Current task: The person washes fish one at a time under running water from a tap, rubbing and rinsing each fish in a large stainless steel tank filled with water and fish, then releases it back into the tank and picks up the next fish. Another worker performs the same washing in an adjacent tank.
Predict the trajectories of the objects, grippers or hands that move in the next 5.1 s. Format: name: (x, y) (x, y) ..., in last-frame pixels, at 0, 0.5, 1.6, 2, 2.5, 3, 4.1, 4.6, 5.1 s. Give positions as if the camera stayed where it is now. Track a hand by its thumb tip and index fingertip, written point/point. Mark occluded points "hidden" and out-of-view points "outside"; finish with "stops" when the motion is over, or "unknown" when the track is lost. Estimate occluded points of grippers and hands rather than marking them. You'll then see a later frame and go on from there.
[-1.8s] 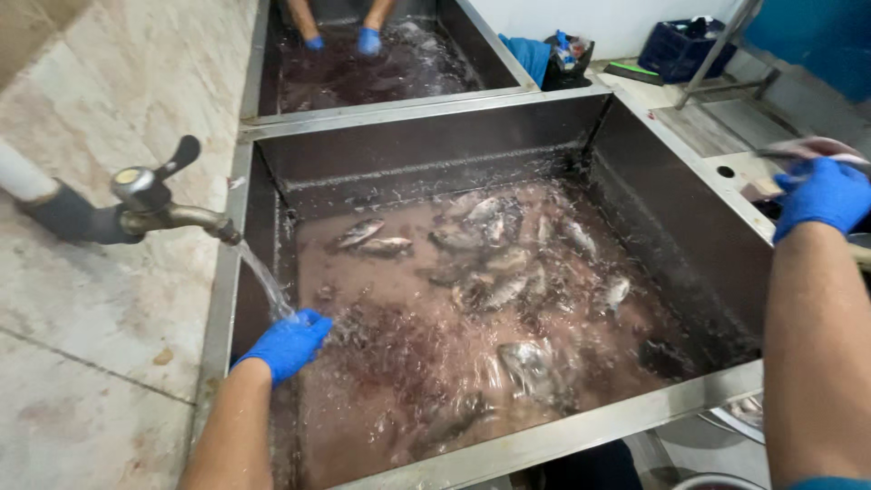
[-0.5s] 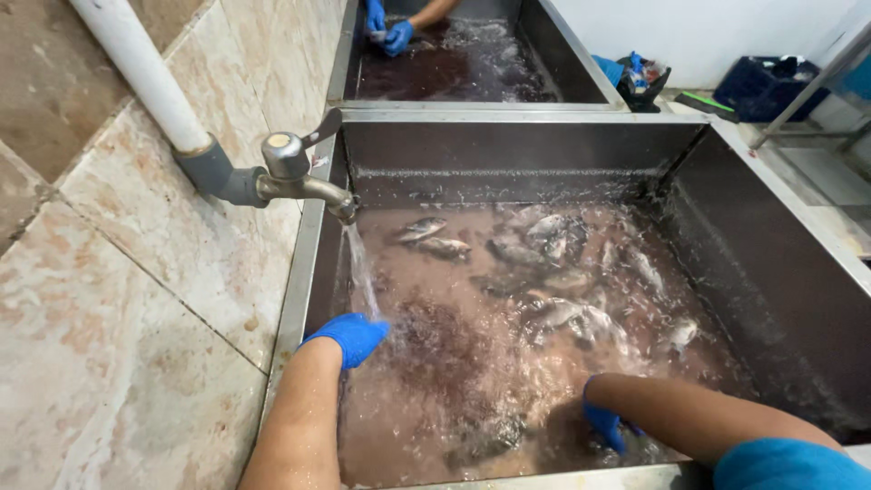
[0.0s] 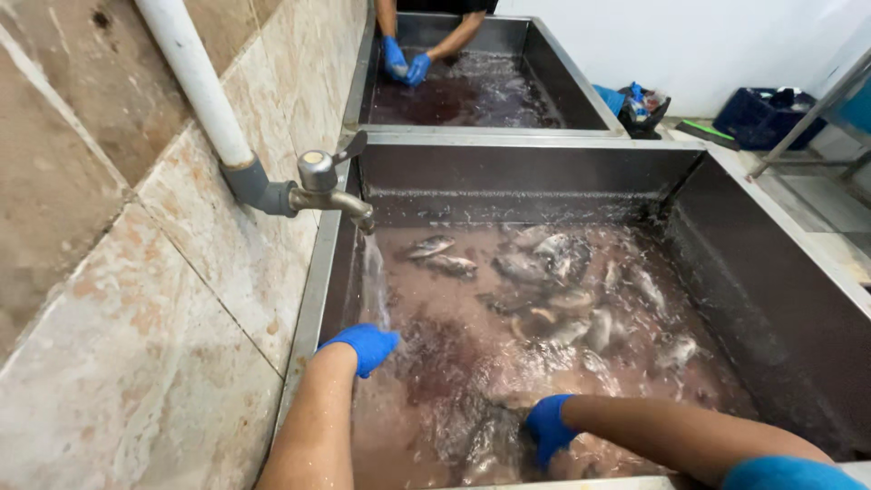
small gray gutted fish: hidden hidden (393, 291) (373, 291) (390, 280) (406, 302) (418, 280) (388, 270) (381, 282)
left hand: (396, 339)/(377, 361) (393, 342)/(375, 362) (397, 288)/(412, 292) (371, 284)/(384, 285) (393, 297)/(395, 276) (405, 327)/(420, 296) (418, 311)/(401, 295) (375, 289)/(382, 304) (373, 292)/(367, 300)
right hand: (546, 470)/(523, 426) (507, 453)/(480, 415) (392, 304)/(393, 280) (375, 314)/(381, 288) (392, 303)/(394, 298) (418, 311)/(403, 304) (419, 293)/(422, 293) (392, 294)/(402, 271) (375, 311)/(372, 312)

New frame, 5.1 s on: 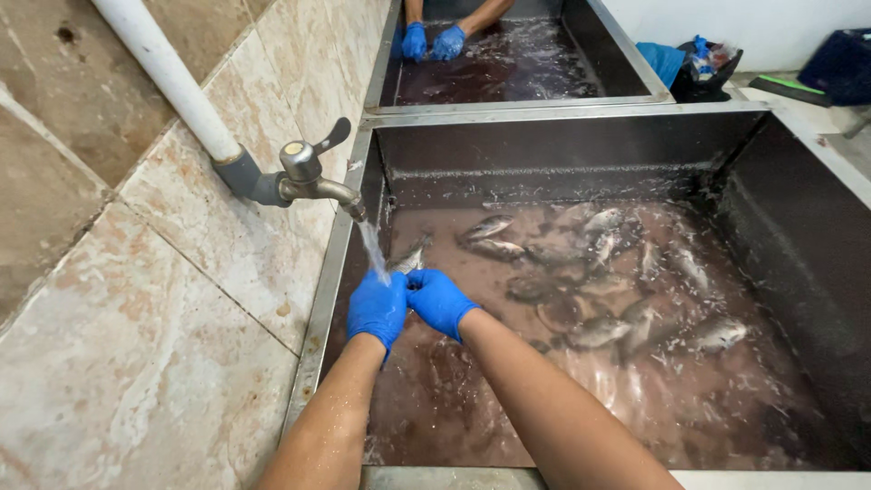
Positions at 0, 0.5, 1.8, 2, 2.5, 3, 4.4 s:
small gray gutted fish: (404, 265) (413, 268) (416, 254) (423, 259) (416, 281) (405, 266) (392, 272)
left hand: (396, 275)/(391, 283) (423, 280)/(398, 282) (397, 262)/(392, 250) (406, 266)/(386, 247) (412, 302)/(411, 268) (389, 292)/(396, 263) (372, 269)/(388, 255)
right hand: (399, 294)/(396, 295) (411, 301)/(406, 305) (404, 284)/(392, 284) (409, 288)/(407, 299) (413, 298)/(413, 314) (405, 286)/(423, 302) (408, 280)/(409, 281)

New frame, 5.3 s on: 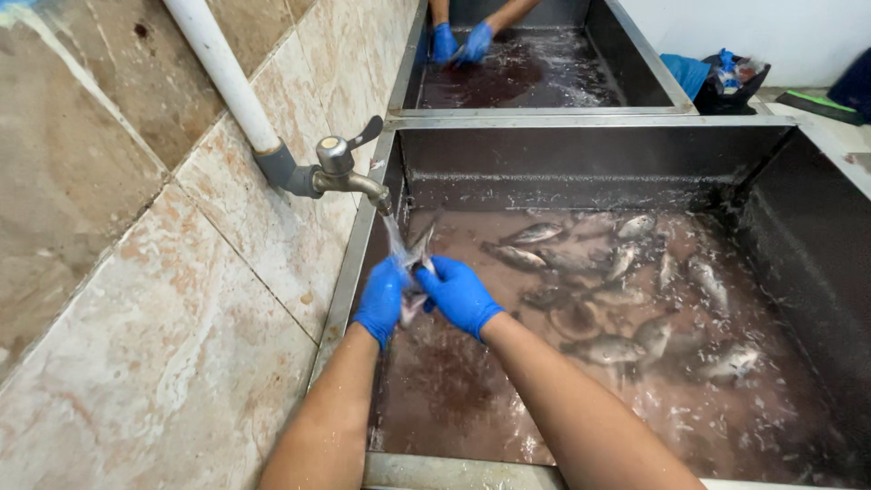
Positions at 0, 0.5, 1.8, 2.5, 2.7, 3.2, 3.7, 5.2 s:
small gray gutted fish: (415, 268) (565, 234) hidden hidden hidden hidden hidden hidden
small gray gutted fish: hidden hidden (578, 355) (419, 276) (417, 278) (415, 275) (408, 268) (441, 259)
left hand: (410, 268)/(420, 267) (405, 271)/(404, 263) (427, 317)/(423, 325) (414, 274)/(424, 290) (424, 292)/(431, 300) (424, 293)/(437, 294) (420, 280)/(419, 291) (440, 283)/(432, 277)
right hand: (419, 268)/(416, 275) (604, 231)/(585, 239) (573, 370)/(582, 364) (412, 292)/(428, 293) (412, 313)/(434, 301) (413, 311)/(421, 266) (419, 290)/(424, 268) (446, 270)/(450, 278)

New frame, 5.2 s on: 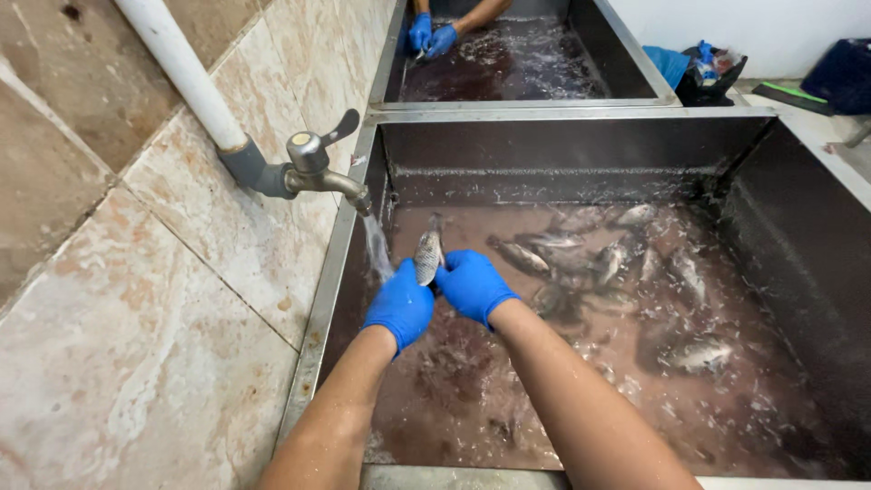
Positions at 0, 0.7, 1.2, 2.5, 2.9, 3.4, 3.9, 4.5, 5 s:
small gray gutted fish: (427, 257) (409, 252) (402, 265) (423, 265) (427, 261) (429, 277) (421, 286) (407, 263) (409, 275)
left hand: (427, 282)/(418, 275) (405, 264)/(400, 263) (405, 278)/(393, 286) (404, 262)/(391, 268) (409, 290)/(408, 257) (421, 316)/(409, 270) (418, 317)/(427, 300) (395, 276)/(402, 301) (409, 266)/(418, 303)
right hand: (433, 269)/(437, 277) (412, 278)/(415, 270) (399, 301)/(391, 301) (408, 294)/(400, 303) (417, 287)/(424, 298) (418, 304)/(422, 313) (418, 317)/(426, 318) (406, 310)/(416, 311) (410, 322)/(419, 325)

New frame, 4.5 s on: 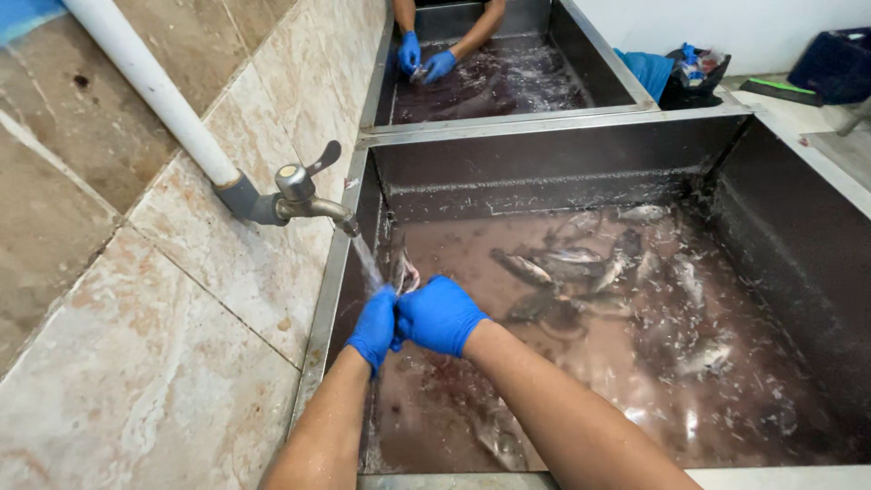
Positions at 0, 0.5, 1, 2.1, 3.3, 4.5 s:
small gray gutted fish: (404, 278) (407, 290) (390, 295) (398, 292) hidden hidden
left hand: (395, 292)/(403, 316) (406, 281)/(418, 317) (387, 287)/(389, 284) (384, 275)/(399, 281) (407, 313)/(405, 323) (419, 315)/(408, 318)
right hand: (406, 324)/(415, 324) (410, 335)/(419, 338) (411, 336)/(415, 333) (408, 291)/(411, 296) unknown

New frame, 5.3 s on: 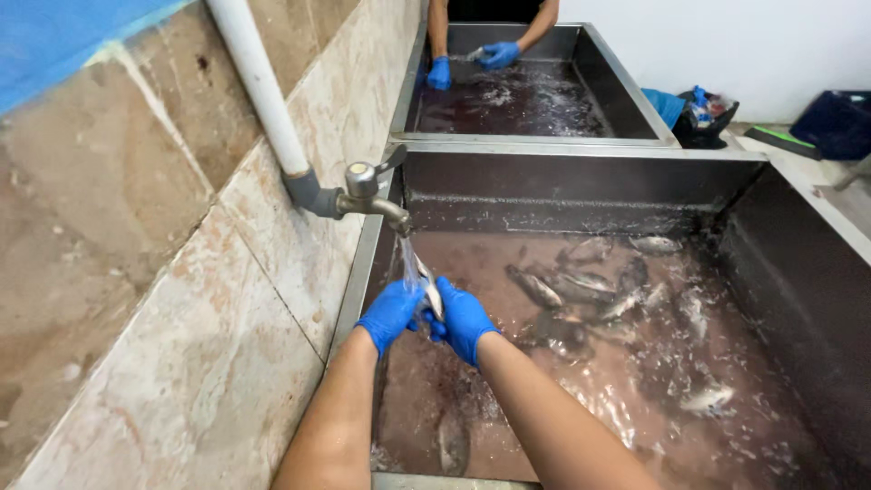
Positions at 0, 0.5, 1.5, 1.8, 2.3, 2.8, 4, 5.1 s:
small gray gutted fish: (429, 293) (410, 286) (433, 294) (439, 275) (446, 278) (415, 260) (429, 280) (433, 286)
left hand: (424, 284)/(433, 295) (421, 284)/(432, 294) (439, 305)/(448, 285) (445, 297)/(450, 293) (449, 305)/(439, 295) (416, 279)/(415, 272) (415, 283)/(420, 295) (424, 279)/(413, 277)
right hand: (442, 277)/(427, 300) (429, 281)/(442, 267) (445, 299)/(431, 287) (445, 280)/(447, 286) (448, 291)/(446, 302) (423, 290)/(429, 275) (422, 314)/(419, 319) (413, 313)/(422, 329)

